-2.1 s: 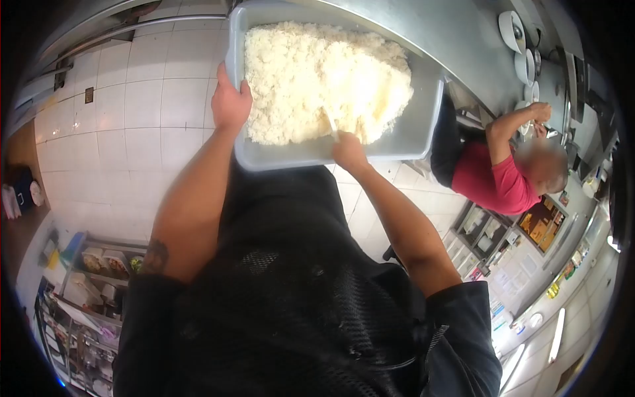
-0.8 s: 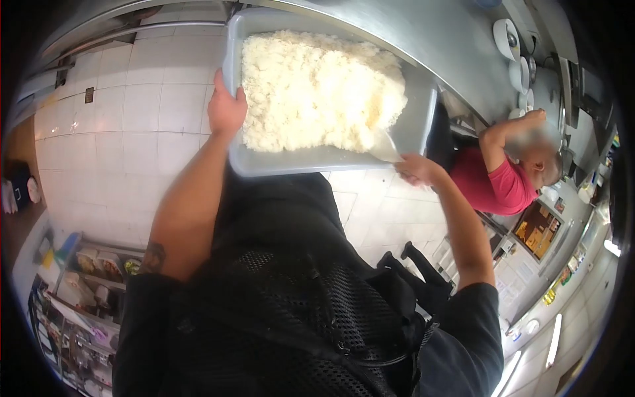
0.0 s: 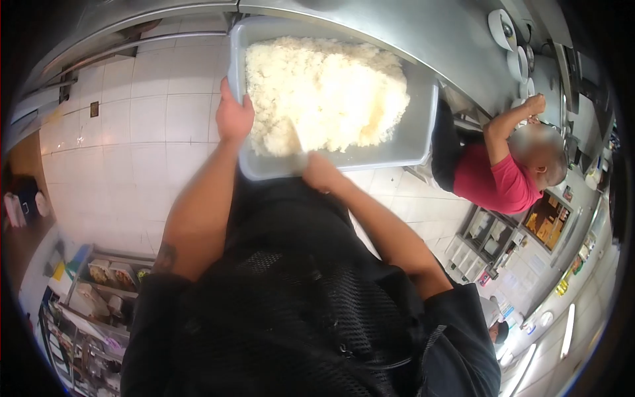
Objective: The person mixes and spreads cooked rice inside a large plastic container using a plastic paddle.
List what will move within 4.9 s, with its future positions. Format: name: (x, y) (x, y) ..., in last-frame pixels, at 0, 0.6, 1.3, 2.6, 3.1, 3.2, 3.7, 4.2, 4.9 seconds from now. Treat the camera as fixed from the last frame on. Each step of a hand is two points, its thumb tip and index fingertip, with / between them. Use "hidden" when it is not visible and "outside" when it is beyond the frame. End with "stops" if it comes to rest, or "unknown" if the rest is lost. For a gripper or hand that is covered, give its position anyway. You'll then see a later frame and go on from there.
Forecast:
white plastic rice paddle: (297, 145) (267, 140) (294, 150) (260, 143) (297, 148) (309, 142) (274, 154) (287, 149) (351, 152)
large gray plastic container of rice: (329, 98) (324, 93) (320, 91) (318, 92) (317, 93) (317, 93) (317, 93) (316, 91) (324, 96)
right hand: (306, 168)/(311, 162) (287, 157)/(284, 149) (313, 167)/(315, 158) (275, 162)/(276, 164) (337, 165)/(317, 146) (339, 163)/(329, 146) (288, 159)/(294, 159) (312, 160)/(314, 155) (372, 174)/(368, 163)

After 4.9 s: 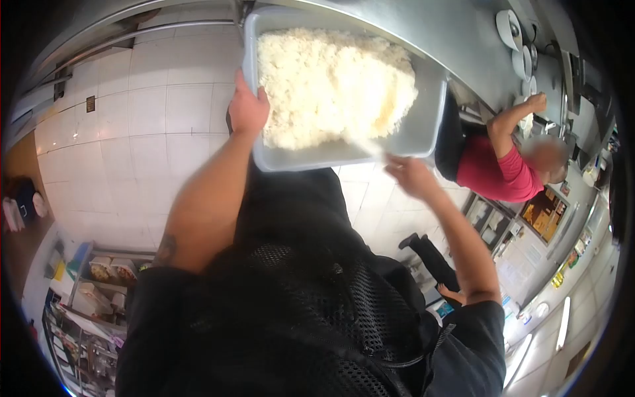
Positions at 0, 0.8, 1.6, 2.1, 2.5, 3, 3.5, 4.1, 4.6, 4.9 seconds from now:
white plastic rice paddle: (367, 146) (370, 132) (362, 123) (352, 142) (388, 120) (353, 132) (398, 125) (374, 99) (358, 106) (377, 123)
right hand: (387, 169)/(383, 157) (396, 148)/(382, 138) (381, 130)/(384, 129) (362, 138)/(372, 153) (395, 130)/(403, 140) (364, 138)/(365, 137) (402, 137)/(403, 138) (382, 116)/(381, 118) (375, 122)/(373, 122) (387, 126)/(390, 131)

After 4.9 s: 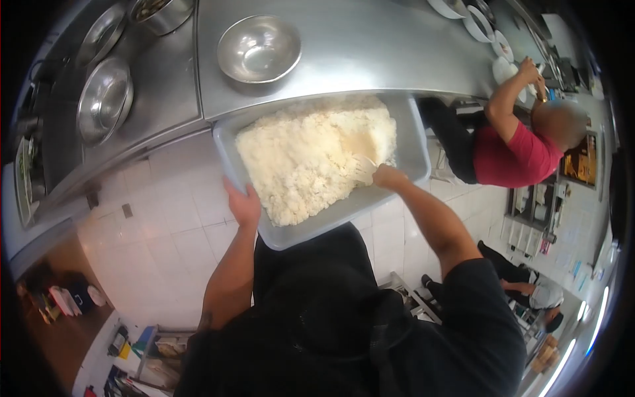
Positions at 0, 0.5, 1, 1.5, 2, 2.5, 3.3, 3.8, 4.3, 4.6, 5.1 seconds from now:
white plastic rice paddle: (365, 170) (351, 157) (342, 173) (342, 163) (368, 171) (363, 185) (328, 165) (334, 153) (333, 175) (318, 142) (336, 165)
right hand: (375, 169)/(381, 172) (351, 168)/(356, 178) (362, 186)/(348, 165) (356, 172)/(353, 169) (392, 182)/(383, 172) (385, 192)/(379, 185) (347, 164)/(342, 164) (362, 165)/(356, 159) (357, 192)/(348, 181) (339, 148)/(335, 144) (372, 176)/(358, 163)

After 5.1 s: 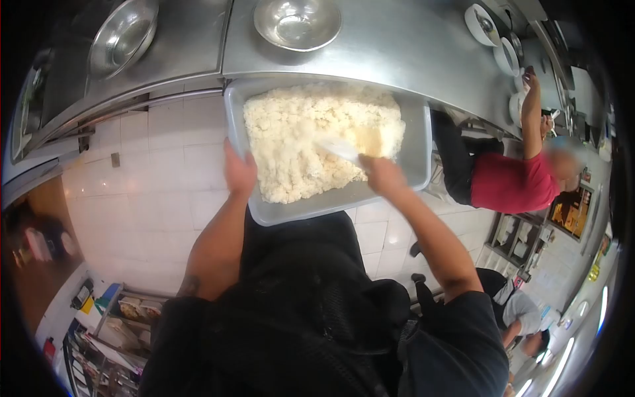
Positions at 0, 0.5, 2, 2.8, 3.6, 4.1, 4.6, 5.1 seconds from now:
white plastic rice paddle: (342, 151) (319, 117) (326, 145) (335, 176) (399, 150) (390, 129) (388, 138) (377, 122)
right hand: (376, 170)/(364, 155) (336, 133)/(329, 122) (363, 162)/(348, 147) (361, 186)/(354, 175) (415, 172)/(413, 153) (407, 137)/(404, 137) (404, 156)/(396, 143) (397, 125)/(396, 124)

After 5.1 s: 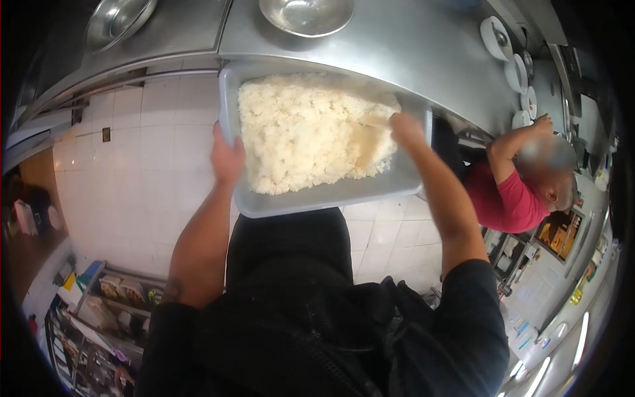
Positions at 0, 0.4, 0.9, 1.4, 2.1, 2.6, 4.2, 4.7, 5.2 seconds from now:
white plastic rice paddle: (377, 120) (383, 137) (397, 157) (395, 133) (377, 151) (394, 180) (395, 192) (377, 180) (393, 192)
large gray plastic container of rice: (321, 136) (324, 129) (327, 139) (326, 141) (324, 141) (322, 147) (324, 154) (330, 149) (330, 148)
left hand: (237, 136)/(216, 119) (237, 136)/(217, 120) (239, 137)/(218, 120) (244, 140)/(221, 126) (240, 138)/(215, 118) (239, 136)/(219, 113) (201, 201)/(202, 197) (232, 133)/(224, 139) (233, 132)/(223, 142)
right hand: (397, 126)/(396, 125) (392, 161)/(395, 146) (411, 178)/(409, 169) (409, 149)/(407, 144) (386, 167)/(384, 163) (412, 192)/(407, 182) (410, 208)/(410, 197) (389, 183)/(386, 182) (412, 208)/(406, 199)

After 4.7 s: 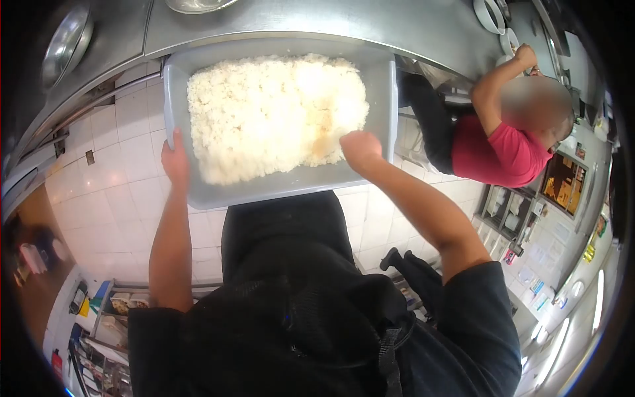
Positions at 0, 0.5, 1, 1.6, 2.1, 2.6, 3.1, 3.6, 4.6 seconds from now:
white plastic rice paddle: (340, 145) (360, 154) (341, 150) (328, 122) (349, 112) (331, 123) (339, 109) (347, 126) (360, 132)
large gray plastic container of rice: (281, 121) (281, 118) (278, 116) (277, 116) (275, 114) stops
left hand: (177, 127)/(176, 135) (177, 126)/(175, 137) (176, 127)/(174, 138) (176, 128)/(174, 141) (176, 128)/(174, 140) (177, 127)/(175, 139) (180, 204)/(187, 204) (226, 250)/(228, 249) (197, 221)/(197, 217)
right hand: (354, 146)/(351, 146) (384, 170)/(377, 161) (363, 162)/(353, 152) (348, 134)/(347, 136) (385, 124)/(366, 113) (352, 146)/(344, 124) (341, 107)/(333, 100) (355, 133)/(341, 115) (378, 137)/(378, 137)

